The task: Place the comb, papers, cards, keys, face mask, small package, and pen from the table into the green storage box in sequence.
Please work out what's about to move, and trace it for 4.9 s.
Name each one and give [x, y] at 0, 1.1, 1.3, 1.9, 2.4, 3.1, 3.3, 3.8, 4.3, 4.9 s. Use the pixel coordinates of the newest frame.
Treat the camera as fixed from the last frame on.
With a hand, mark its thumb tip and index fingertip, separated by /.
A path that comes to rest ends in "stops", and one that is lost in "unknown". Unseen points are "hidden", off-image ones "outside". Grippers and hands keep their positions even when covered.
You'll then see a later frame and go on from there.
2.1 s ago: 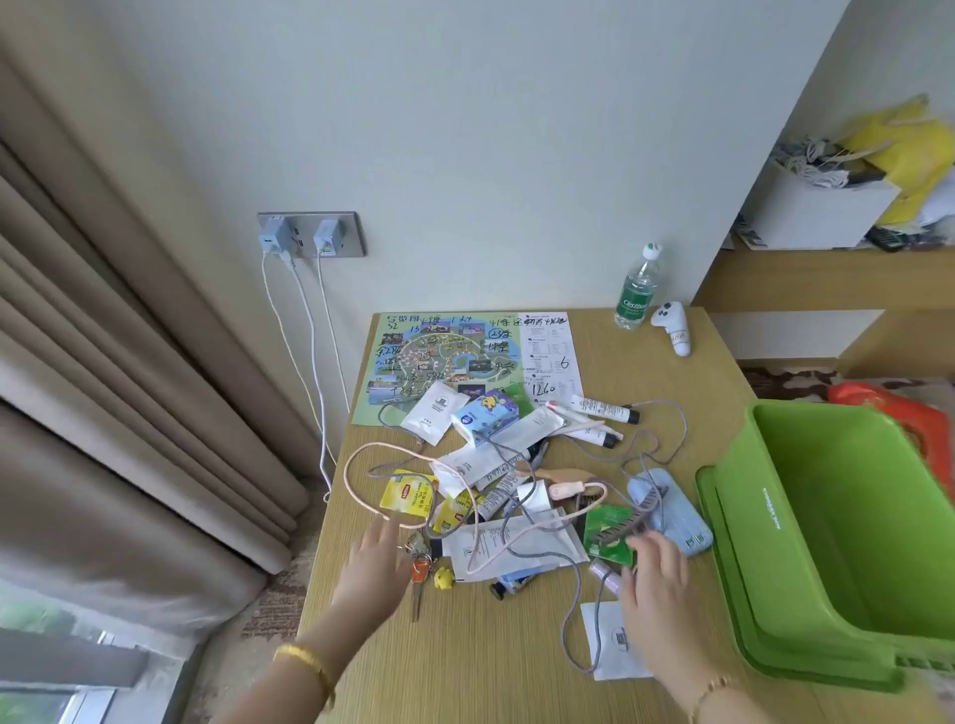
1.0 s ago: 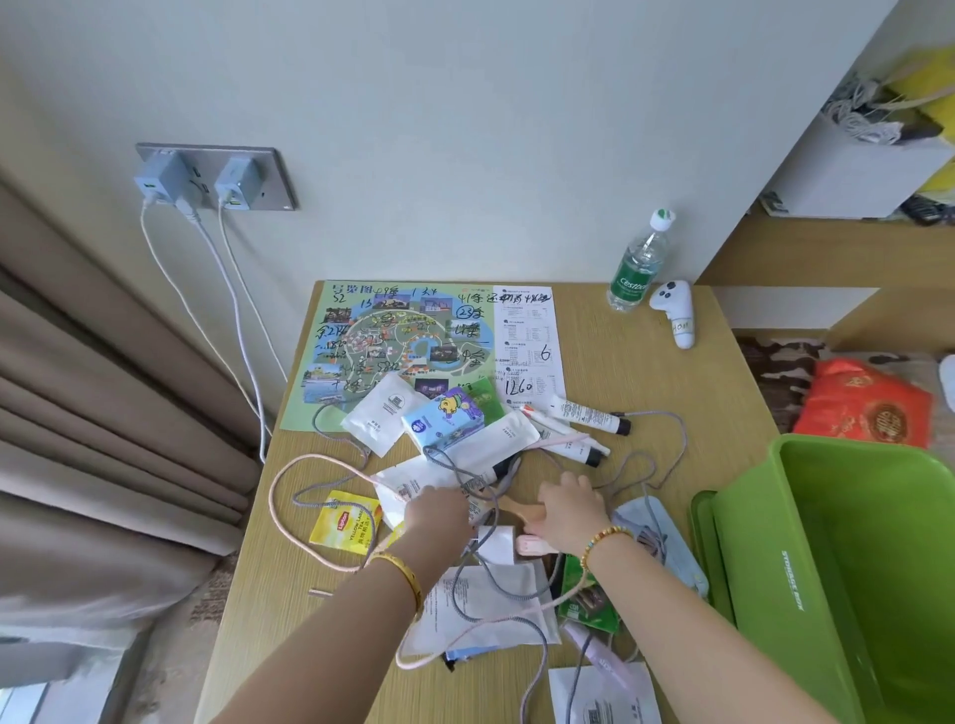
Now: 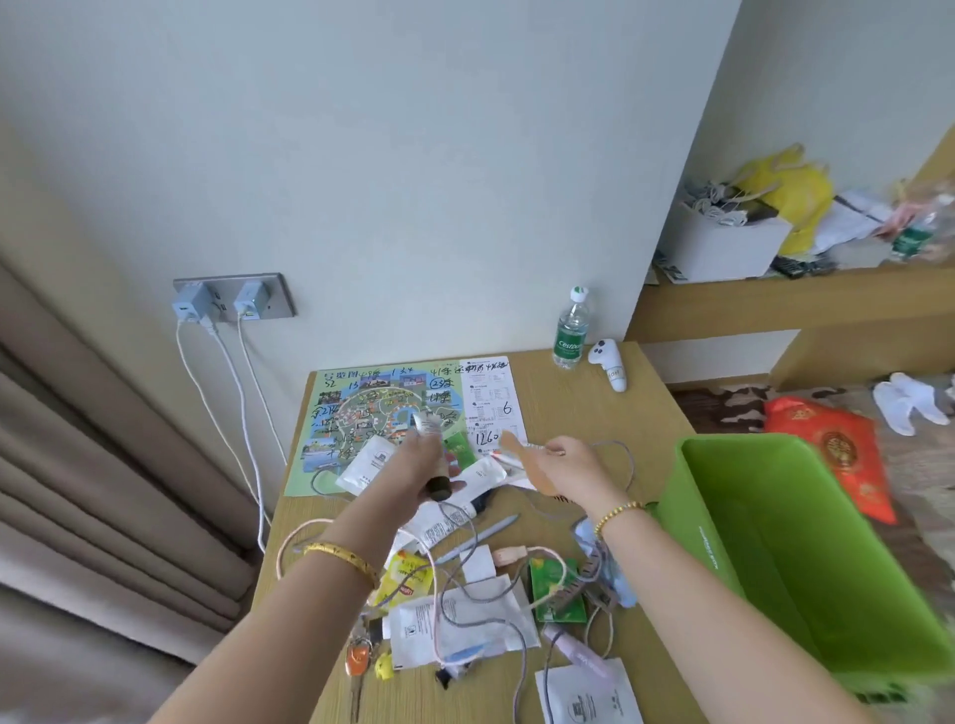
wooden hairbrush: [534, 466] [790, 596] [791, 609] [782, 639] [782, 639] [782, 639] [782, 639] [782, 639] [782, 639] hidden
white tube with black cap: [433, 455] [777, 538] [741, 546] [741, 546] [741, 546] [741, 546] [741, 546] [741, 546] [741, 546] hidden
small lilac tube: [582, 654] [582, 654] [582, 654] [582, 654] [609, 577] [651, 459] [764, 512] [771, 541] [777, 569] hidden
square white sachet: [588, 696] [588, 696] [588, 696] [588, 696] [587, 719] [745, 527] [853, 543] [777, 584] [777, 584] hidden
narrow brown sachet: [582, 581] [582, 581] [582, 581] [582, 581] [582, 581] hidden hidden hidden [579, 583] [581, 518]
left hand: [439, 446]/[444, 447] [755, 547]/[756, 531] [722, 494]/[731, 479] [566, 612]/[584, 606] [558, 673]/[580, 646] [660, 473]/[641, 441] [768, 509]/[785, 497] [698, 504]/[708, 491] [538, 587]/[538, 577] [535, 550]/[543, 542]
right hand: [521, 443]/[534, 468] [797, 597]/[786, 596] [800, 586]/[780, 570] [632, 617]/[625, 614] [612, 717]/[636, 712] [792, 519]/[789, 495] [881, 567]/[868, 523] [784, 551]/[766, 520] [593, 595]/[595, 580] [577, 570]/[593, 573]

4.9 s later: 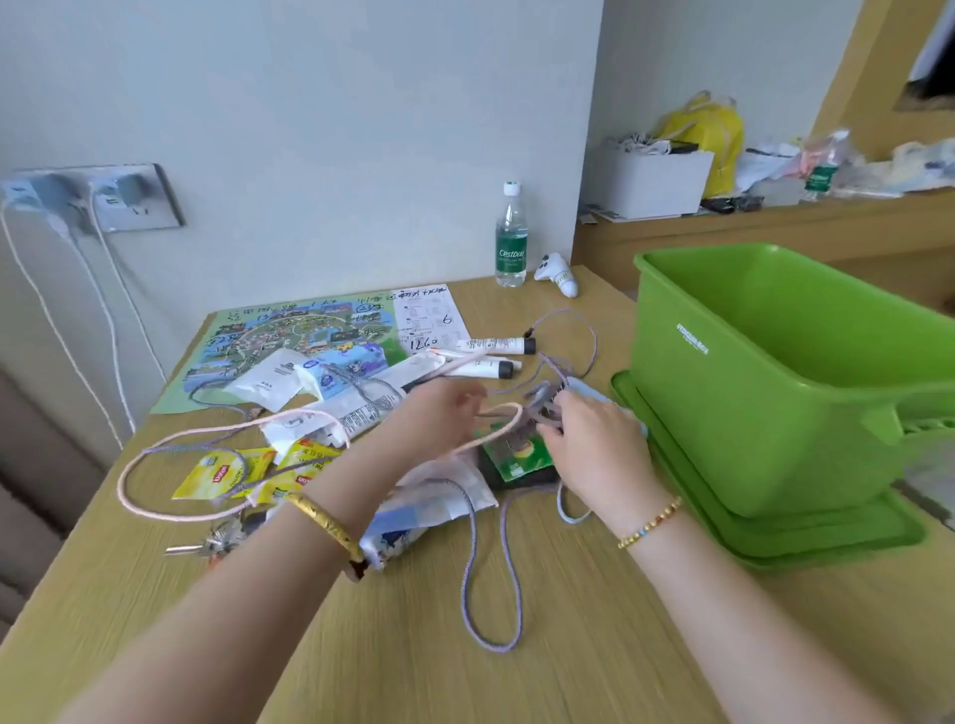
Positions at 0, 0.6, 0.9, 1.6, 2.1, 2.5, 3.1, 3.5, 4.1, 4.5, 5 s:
narrow brown sachet: [543, 409] [559, 371] [566, 363] [674, 210] hidden hidden hidden hidden hidden hidden hidden
green tea packet: [518, 451] [527, 448] [534, 438] [539, 432] [566, 424] [791, 244] hidden hidden hidden hidden hidden
keys with yellow charm: [221, 545] [221, 545] [221, 545] [221, 545] [221, 545] [221, 545] [221, 545] [221, 545] [222, 553] [229, 557] [222, 574]
white tube with black cap: [295, 517] [295, 517] [295, 517] [295, 517] [295, 517] [295, 517] [295, 517] [295, 517] [263, 528] [287, 537] [288, 520]
left hand: [479, 394]/[491, 395] [518, 478]/[503, 442] [479, 457]/[493, 450] [523, 462]/[514, 434] [527, 393]/[539, 379] [758, 239]/[735, 235] [407, 382]/[423, 351] [205, 538]/[214, 512] [207, 570]/[209, 514] [251, 557]/[234, 509] [208, 544]/[190, 529]
right hand: [536, 414]/[558, 416] [593, 364]/[594, 394] [603, 363]/[595, 381] [733, 238]/[717, 261] [797, 302]/[807, 352] [929, 273]/[888, 259] [497, 392]/[467, 371] [307, 546]/[286, 538] [301, 573]/[259, 551] [303, 556]/[297, 526] [278, 552]/[289, 499]

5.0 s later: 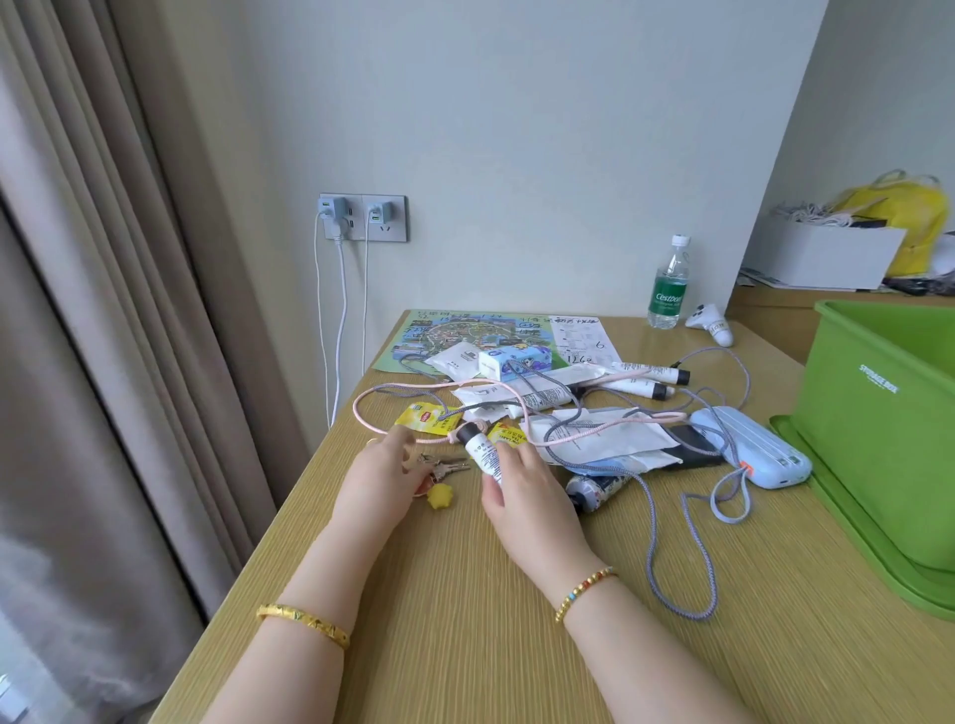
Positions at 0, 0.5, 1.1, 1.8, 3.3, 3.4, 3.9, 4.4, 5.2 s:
keys with yellow charm: [433, 479] [434, 453] outside hidden hidden hidden hidden hidden hidden
white tube with black cap: [483, 454] [489, 451] outside hidden hidden hidden hidden hidden hidden
patterned hand cream tube: [595, 491] [595, 491] [595, 491] [595, 491] [595, 491] [595, 491] [614, 480] [600, 416] [615, 346]
blue and white flat packet: [612, 466] [612, 466] [612, 466] [612, 466] [612, 466] [612, 466] [649, 452] [686, 424] [773, 389]
left hand: [428, 455]/[416, 442] [430, 399]/[436, 411] outside outside [570, 431]/[552, 442] [602, 458]/[577, 469] [599, 495]/[588, 452] [564, 414]/[562, 406] [546, 355]/[558, 369]
right hand: [484, 467]/[492, 434] [502, 436]/[480, 427] outside outside [649, 451]/[626, 436] [635, 461]/[625, 441] [662, 463]/[639, 451] [687, 422]/[688, 426] [816, 392]/[805, 376]

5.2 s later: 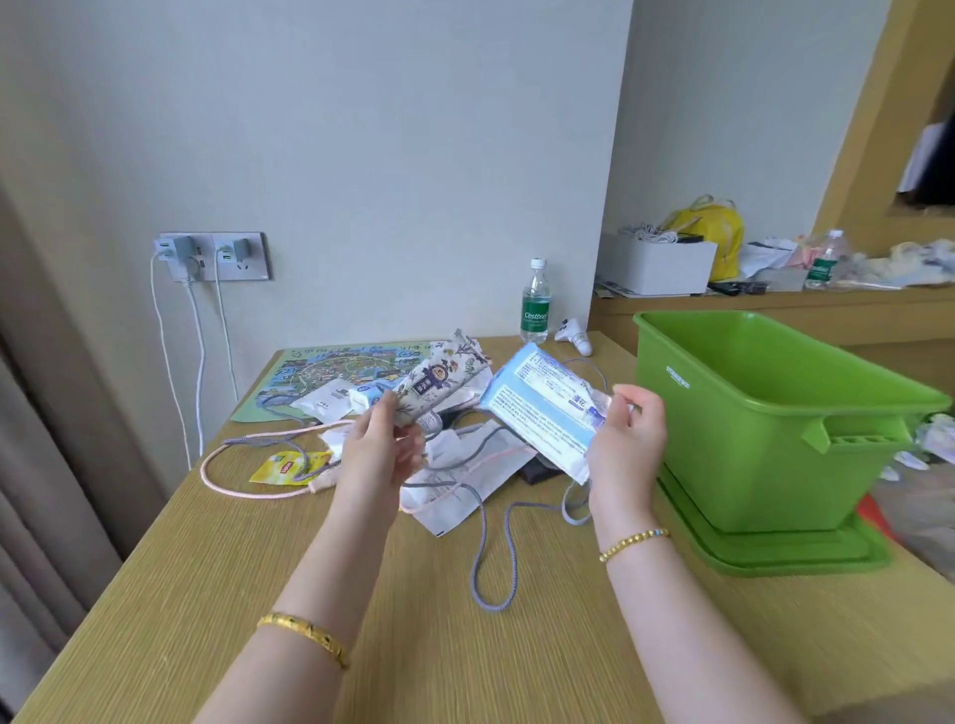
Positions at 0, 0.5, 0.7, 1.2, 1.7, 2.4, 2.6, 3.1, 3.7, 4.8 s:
patterned hand cream tube: [437, 379] [727, 305] [731, 333] hidden hidden hidden hidden hidden hidden hidden
blue and white flat packet: [546, 409] [881, 302] [904, 350] hidden hidden hidden hidden hidden hidden hidden
yellow Lipton tea bag: [289, 467] [289, 467] [289, 467] [289, 467] [289, 467] [309, 477] [307, 476] [304, 495] [255, 428] hidden
yellow Lipton tea bag: [373, 488] [373, 488] [373, 488] [373, 488] [373, 488] [362, 491] [363, 491] [366, 485] [385, 451] hidden
left hand: [390, 391]/[402, 404] [692, 289]/[702, 321] [721, 317]/[696, 338] [633, 339]/[633, 342] [328, 446]/[340, 423] [294, 483]/[285, 487] [322, 486]/[289, 481] [303, 495]/[258, 490] [218, 452]/[241, 433] [699, 338]/[715, 329]
right hand: [622, 397]/[612, 384] [933, 307]/[909, 267] [941, 339]/[907, 300] [786, 336]/[779, 328] [408, 459]/[383, 447] [332, 516]/[357, 483] [333, 519]/[370, 475] [370, 497]/[373, 501] [409, 437]/[407, 465] [803, 318]/[797, 332]

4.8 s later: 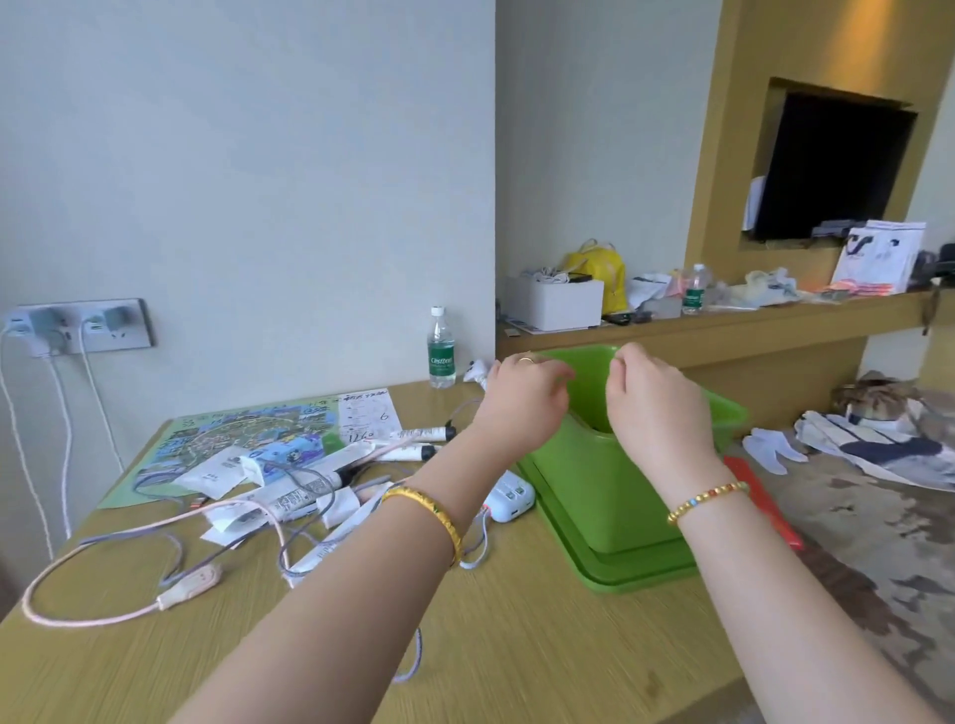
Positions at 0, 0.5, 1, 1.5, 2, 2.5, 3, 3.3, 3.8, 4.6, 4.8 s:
white tube with black cap: [306, 490] [306, 490] [306, 490] [314, 485] [302, 479] [225, 447] [387, 356] [576, 341] hidden hidden hidden
pale blue pen: [320, 491] [320, 491] [320, 491] [316, 497] [324, 499] [334, 470] [441, 343] [609, 357] hidden hidden hidden
long white sachet: [284, 487] [284, 487] [284, 487] [284, 487] [284, 487] [284, 487] [284, 487] [284, 487] [284, 487] [284, 487] [286, 468]
left hand: [552, 379]/[568, 368] [317, 485]/[324, 475] [272, 510]/[292, 493] [287, 499]/[289, 479] [293, 478]/[271, 506] [185, 427]/[206, 426] [370, 349]/[384, 334] [576, 339]/[578, 323] [541, 391]/[552, 386] [237, 495]/[245, 473] [247, 496]/[250, 485]
right hand: [624, 357]/[626, 368] [379, 478]/[368, 477] [374, 474]/[368, 489] [368, 485]/[371, 493] [357, 500]/[377, 506] [372, 453]/[375, 463] [479, 337]/[469, 336] [633, 339]/[626, 357] [618, 363]/[617, 382] [355, 471]/[347, 476] [355, 477]/[333, 472]

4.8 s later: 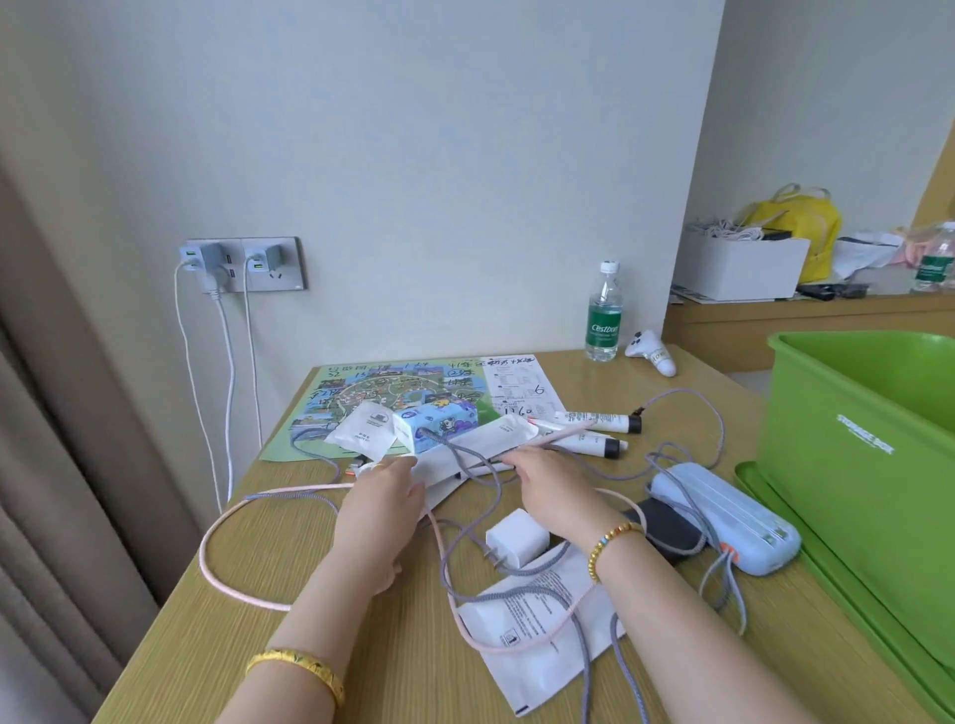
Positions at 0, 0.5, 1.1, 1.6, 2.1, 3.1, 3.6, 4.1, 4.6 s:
long white sachet: [460, 451] [446, 462] [414, 418] [459, 353] outside hidden hidden hidden hidden
white pen with black tip: [491, 467] [497, 494] [505, 429] [544, 398] outside hidden hidden hidden hidden
long white sachet: hidden hidden [491, 471] [491, 471] [491, 471] [491, 471] [450, 456] [450, 460] [434, 376]
pink and white pen: hidden hidden [516, 452] [516, 452] [516, 452] [516, 452] [516, 452] [529, 483] [540, 404]
left hand: [412, 476]/[411, 460] [418, 502]/[405, 496] [373, 454]/[387, 471] [419, 406]/[434, 428] [919, 370]/[931, 333] [495, 454]/[502, 426] [406, 467]/[395, 444] [397, 461]/[403, 456] [370, 406]/[379, 410]
right hand: [532, 471]/[501, 458] [514, 477]/[511, 471] [521, 430]/[524, 440] [580, 398]/[558, 392] outside [577, 449]/[556, 446] [530, 449]/[516, 430] [544, 473]/[528, 464] [533, 404]/[533, 412]

